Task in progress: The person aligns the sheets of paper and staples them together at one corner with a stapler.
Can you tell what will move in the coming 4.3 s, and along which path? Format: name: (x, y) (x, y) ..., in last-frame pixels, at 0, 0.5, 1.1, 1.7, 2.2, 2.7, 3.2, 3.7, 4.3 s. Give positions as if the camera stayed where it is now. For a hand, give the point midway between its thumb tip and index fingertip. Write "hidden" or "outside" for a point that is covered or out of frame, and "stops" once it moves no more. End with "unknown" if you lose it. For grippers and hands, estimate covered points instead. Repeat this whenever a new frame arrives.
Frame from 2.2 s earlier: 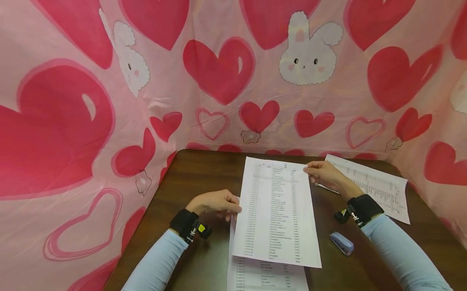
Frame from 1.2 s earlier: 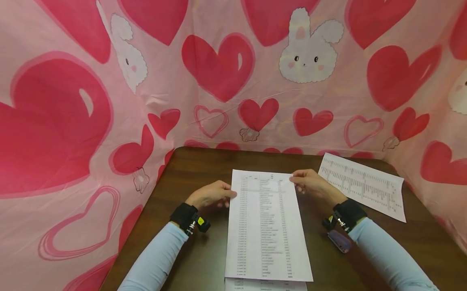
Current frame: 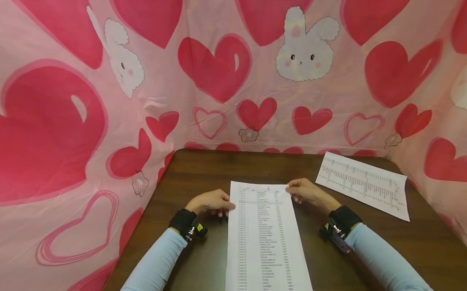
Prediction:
left hand: (231, 212) (230, 214) (230, 214) (227, 203) (236, 192) (245, 186) (257, 183) (271, 181) (286, 179)
right hand: (283, 192) (282, 194) (281, 194) (287, 192) (294, 187) (306, 184) (322, 182) (330, 182) (345, 183)

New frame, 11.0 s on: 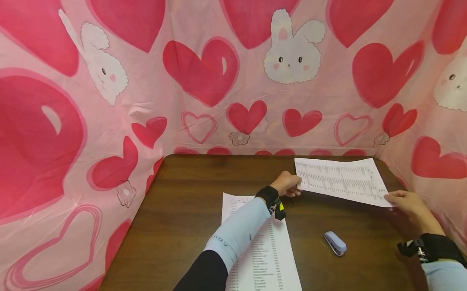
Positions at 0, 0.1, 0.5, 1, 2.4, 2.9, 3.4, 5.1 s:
printed paper sheet: (341, 180) (340, 177) (338, 172) (333, 167) (317, 162) (312, 168) (310, 174) (301, 179)
left hand: (299, 186) (298, 186) (295, 184) (292, 181) (272, 177) (259, 171) (258, 171) (256, 179)

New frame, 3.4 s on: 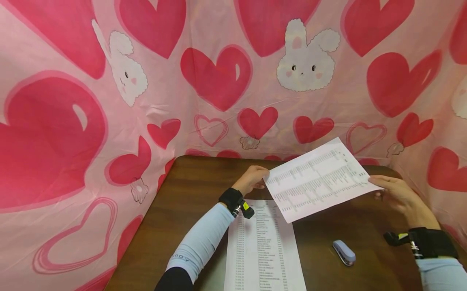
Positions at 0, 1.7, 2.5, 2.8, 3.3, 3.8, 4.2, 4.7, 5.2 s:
printed paper sheet: (319, 179) (310, 183) (305, 176) (301, 178) (295, 180) (286, 192) (280, 196) (278, 198) (277, 205)
left hand: (267, 174) (265, 182) (262, 178) (259, 180) (257, 180) (257, 174) (254, 173) (249, 171) (244, 176)
right hand: (369, 179) (355, 177) (341, 174) (338, 171) (332, 170) (316, 171) (308, 172) (301, 172) (298, 178)

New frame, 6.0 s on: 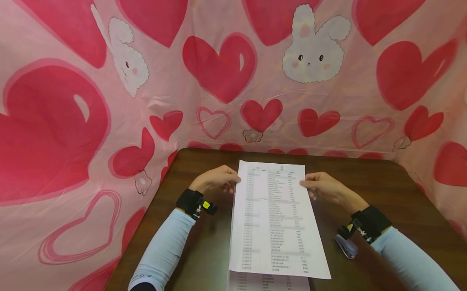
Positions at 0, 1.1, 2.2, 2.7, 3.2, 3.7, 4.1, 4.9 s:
printed paper sheet: (276, 216) (272, 229) (271, 234) (269, 241) (266, 243) (265, 243) (265, 243) (265, 234)
left hand: (237, 185) (235, 199) (234, 205) (234, 208) (231, 210) (226, 205) (226, 203) (231, 198)
right hand: (298, 185) (292, 197) (289, 202) (288, 208) (285, 208) (291, 204) (291, 209) (290, 210)

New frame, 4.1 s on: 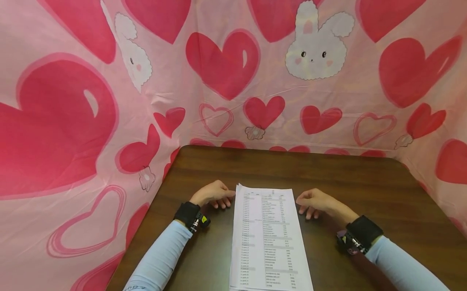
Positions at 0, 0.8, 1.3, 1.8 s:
printed paper sheet: (269, 238) (269, 230) (268, 202) (274, 164)
left hand: (230, 200) (235, 195) (234, 170) (236, 141)
right hand: (294, 205) (293, 206) (294, 185) (307, 155)

